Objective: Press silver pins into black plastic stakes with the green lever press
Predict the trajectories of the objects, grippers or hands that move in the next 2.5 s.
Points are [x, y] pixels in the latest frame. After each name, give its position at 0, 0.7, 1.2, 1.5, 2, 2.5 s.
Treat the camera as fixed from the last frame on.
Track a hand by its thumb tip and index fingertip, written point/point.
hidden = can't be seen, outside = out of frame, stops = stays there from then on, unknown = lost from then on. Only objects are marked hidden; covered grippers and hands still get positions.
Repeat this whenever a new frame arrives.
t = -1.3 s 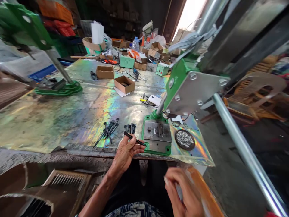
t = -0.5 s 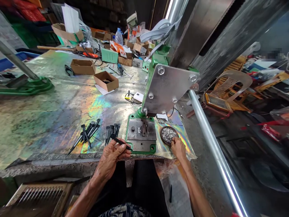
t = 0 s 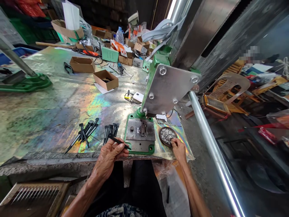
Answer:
black plastic stake: [119, 142] [131, 144] [129, 146] [129, 146] [126, 145] [129, 141]
small silver pin: hidden [154, 145] [142, 153] [140, 156] [139, 156] [140, 148]
left hand: [126, 144]/[123, 142] [139, 147]/[135, 144] [134, 149]/[132, 146] [134, 149]/[133, 145] [133, 150]/[131, 146] [136, 146]/[137, 144]
right hand: [171, 139]/[171, 142] [156, 146]/[155, 146] [145, 154]/[143, 151] [143, 155]/[142, 149] [141, 155]/[141, 149] [141, 148]/[143, 143]

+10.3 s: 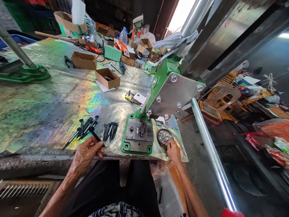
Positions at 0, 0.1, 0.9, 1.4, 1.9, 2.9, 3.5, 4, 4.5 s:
black plastic stake: [97, 137] [98, 137] [116, 143] [123, 144] [121, 145] [125, 142] [125, 142] [123, 143] [130, 136]
small silver pin: hidden hidden hidden hidden hidden hidden [136, 151] [136, 151] [139, 141]
left hand: [106, 142]/[100, 146] [107, 142]/[101, 145] [123, 146]/[119, 150] [131, 149]/[128, 150] [130, 150]/[127, 149] [132, 146]/[131, 146] [131, 144]/[131, 144] [130, 146]/[129, 145] [136, 138]/[136, 139]
right hand: [168, 144]/[167, 144] [168, 143]/[168, 144] [169, 137]/[169, 141] [168, 138]/[168, 141] [166, 141]/[166, 143] [169, 138]/[169, 140] [138, 150]/[138, 147] [137, 149]/[138, 146] [139, 141]/[141, 140]

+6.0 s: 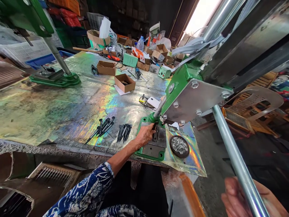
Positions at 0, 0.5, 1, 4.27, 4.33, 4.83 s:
silver press lever with red grip: hidden hidden [198, 146] [234, 165] stops
black plastic stake: [153, 129] [157, 129] [159, 128] hidden hidden hidden
left hand: [154, 132]/[155, 132] [155, 133]/[158, 132] [155, 134]/[157, 131] [106, 128]/[108, 127] [107, 128]/[108, 127] [109, 125]/[107, 126]

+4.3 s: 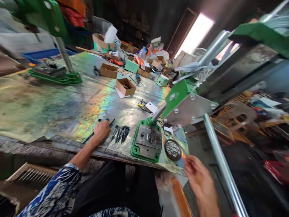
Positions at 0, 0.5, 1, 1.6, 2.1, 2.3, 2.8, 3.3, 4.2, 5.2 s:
black plastic stake: hidden [110, 121] [110, 130] [119, 134] [136, 145] [136, 146] [134, 145] [138, 145] [149, 130] [153, 131]
left hand: [106, 129]/[107, 128] [109, 126]/[107, 126] [116, 135]/[114, 133] [127, 137]/[123, 137] [142, 144]/[140, 148] [141, 145]/[141, 150] [141, 146]/[138, 148] [146, 147]/[145, 148] [152, 132]/[151, 134] [153, 134]/[152, 136]
right hand: [193, 160]/[187, 160] [174, 155]/[174, 155] [174, 154]/[174, 155] [175, 151]/[175, 154] [148, 154]/[146, 159] [146, 155]/[145, 160] [146, 156]/[145, 161] [147, 152]/[147, 157] [163, 150]/[161, 145] [208, 173]/[201, 167]

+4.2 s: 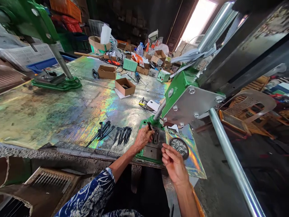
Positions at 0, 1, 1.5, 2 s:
black plastic stake: [150, 129] [155, 130] [159, 130] [160, 131]
right hand: [166, 151]/[164, 145] [218, 176]/[210, 168] unknown

